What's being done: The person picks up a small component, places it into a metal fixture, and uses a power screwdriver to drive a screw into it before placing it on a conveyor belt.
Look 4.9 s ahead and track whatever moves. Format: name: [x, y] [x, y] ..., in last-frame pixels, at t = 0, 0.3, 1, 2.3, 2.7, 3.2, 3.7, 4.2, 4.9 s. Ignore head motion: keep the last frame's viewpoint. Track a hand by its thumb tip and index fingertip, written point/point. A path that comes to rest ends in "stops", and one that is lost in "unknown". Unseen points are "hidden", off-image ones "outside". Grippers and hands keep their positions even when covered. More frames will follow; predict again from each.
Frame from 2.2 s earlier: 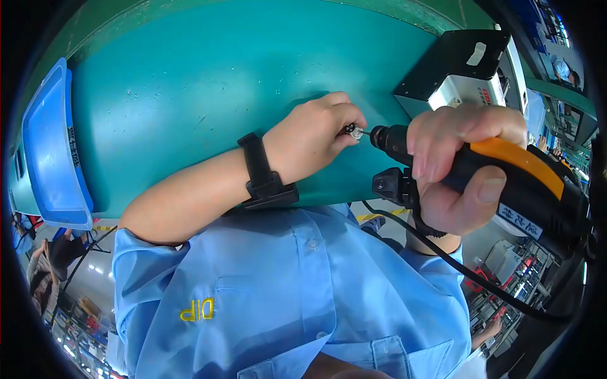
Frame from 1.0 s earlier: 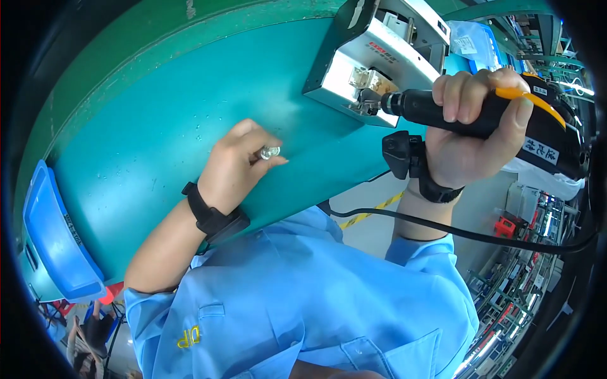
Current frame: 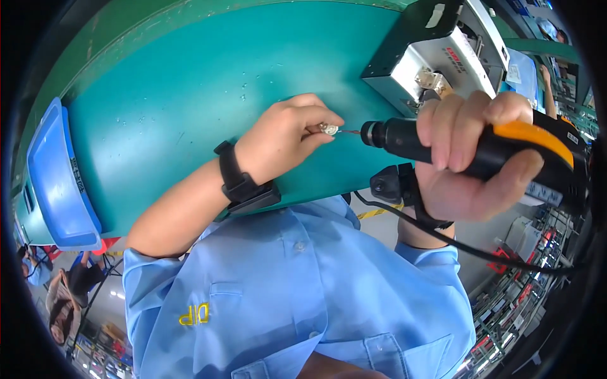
black and orange power screwdriver: [479, 152] [456, 163] [523, 216] [394, 161] [400, 143] [412, 146] [405, 162] [407, 167] [402, 152]
small white and metal component: [329, 129] [333, 130] [297, 66] outside stops
left hand: [329, 137]/[338, 124] [325, 139]/[339, 125] [298, 71]/[301, 60] [166, 375]/outside outside outside unknown
right hand: [539, 171]/[498, 109] [499, 176]/[437, 105] [545, 266]/[543, 200] [336, 158]/[351, 151] [338, 147]/[346, 143] [360, 154]/[361, 147] [361, 159]/[361, 150] [354, 166]/[359, 162] [355, 154]/[372, 138]

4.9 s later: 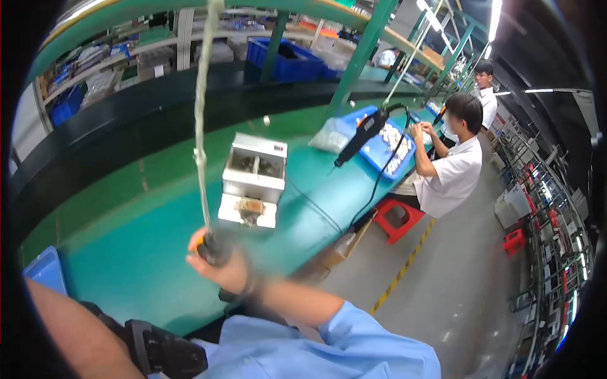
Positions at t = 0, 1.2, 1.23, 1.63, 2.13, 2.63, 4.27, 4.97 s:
black and orange power screwdriver: [212, 249] [201, 230] [201, 230] [184, 225] [165, 202] [162, 205] [183, 207] [179, 201]
right hand: [187, 257]/[191, 248] [173, 245]/[178, 235] [176, 243]/[180, 234] [168, 220]/[169, 214] [142, 205]/[144, 206] [141, 207]/[146, 206] [163, 203]/[167, 199] [159, 188]/[163, 191]

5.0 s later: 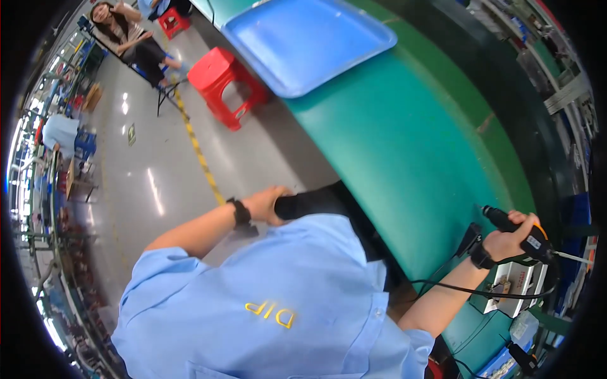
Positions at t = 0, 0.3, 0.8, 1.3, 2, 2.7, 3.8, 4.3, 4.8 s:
smartphone: [287, 207] [289, 206] [286, 205] [288, 205] [288, 206] [287, 206] [278, 216] hidden hidden
left hand: [285, 224]/[292, 195] [285, 223]/[294, 189] [280, 221]/[294, 183] [281, 220]/[294, 184] [281, 222]/[294, 187] [281, 221]/[295, 191] [272, 236]/[292, 202] [306, 222]/[317, 196] [362, 195]/[363, 179]
right hand: [531, 211]/[528, 214] [538, 218]/[531, 218] [541, 226]/[537, 222] [542, 226]/[538, 221] [541, 224]/[536, 221] [539, 221]/[533, 220] [532, 214]/[526, 215] [527, 211]/[528, 209] [524, 215]/[524, 214]

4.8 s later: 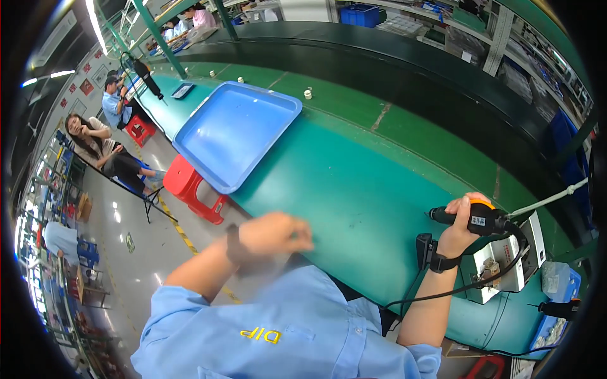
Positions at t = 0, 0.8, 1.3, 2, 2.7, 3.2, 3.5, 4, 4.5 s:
black and orange power screwdriver: [471, 218] [472, 224] [485, 288] [532, 305] [544, 258] [495, 262] [486, 252] [477, 242] [534, 301]
small white and metal component: [307, 94] [379, 142] [399, 251] [412, 266] [408, 266] [416, 270] [417, 272] [419, 275] [409, 268]
left hand: [305, 251]/[304, 237] [382, 147]/[384, 145] [396, 258]/[406, 250] [411, 270]/[422, 264] stops
right hand: [467, 196]/[469, 194] [463, 205]/[468, 204] [495, 293]/[495, 276] [552, 318]/[551, 296] [560, 242]/[545, 242] [510, 280]/[500, 252] [492, 251]/[486, 241] [477, 235]/[473, 235] [557, 319]/[556, 286]

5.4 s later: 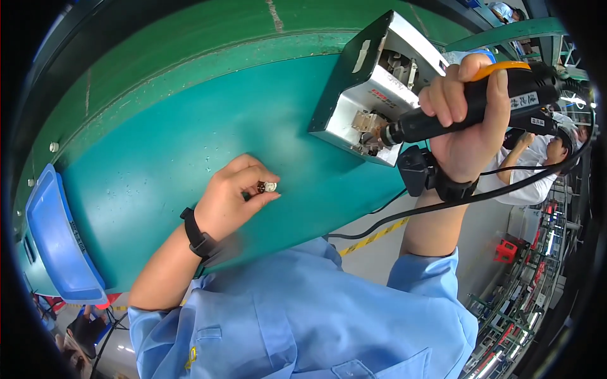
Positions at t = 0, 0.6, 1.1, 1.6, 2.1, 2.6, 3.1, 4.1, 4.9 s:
black and orange power screwdriver: [479, 102] [351, 214] [312, 223] [437, 223] [453, 213] [492, 182] [479, 109] [316, 203] [481, 170]
small white and metal component: [267, 187] [293, 176] [301, 176] [259, 74] [195, 23] stops
small white and metal component: [54, 147] [54, 147] [54, 147] [54, 147] [77, 116] [253, 178] [260, 182] [268, 176] [273, 180]
left hand: [272, 196]/[275, 181] [276, 191]/[283, 174] [280, 191]/[285, 175] [237, 94]/[228, 80] [83, 116]/[83, 107] [267, 184]/[262, 171] [265, 192]/[270, 177] [281, 184]/[282, 170] [279, 186]/[276, 175]
right hand: [510, 85]/[464, 75] [390, 262]/[339, 178] [329, 272]/[314, 199] [519, 269]/[502, 198] [498, 237]/[477, 185] [526, 192]/[491, 139] [517, 95]/[466, 74] [306, 225]/[301, 152] [530, 176]/[494, 127]

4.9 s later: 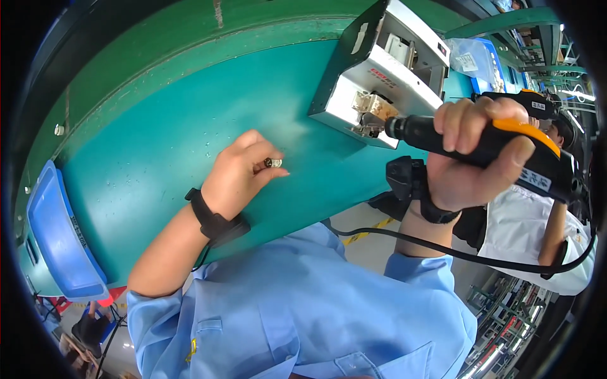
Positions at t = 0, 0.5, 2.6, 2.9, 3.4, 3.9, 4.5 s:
black and orange power screwdriver: [484, 147] [476, 93] [498, 162] [488, 148] [459, 102] [381, 152] [394, 202]
small white and metal component: [273, 163] [275, 162] outside stops
small white and metal component: [59, 130] [59, 130] [202, 118] [275, 150] [272, 146] [220, 167] [195, 176]
left hand: [280, 172]/[276, 161] [278, 171]/[280, 157] [193, 115]/[194, 100] [269, 163]/[267, 149] [276, 167]/[274, 150] [291, 172]/[290, 149] [295, 179]/[291, 168]
right hand: [533, 153]/[495, 105] [515, 75]/[468, 54] [544, 188]/[513, 125] [520, 150]/[486, 102] [507, 83]/[456, 65] [423, 152]/[354, 101] [492, 290]/[438, 180]

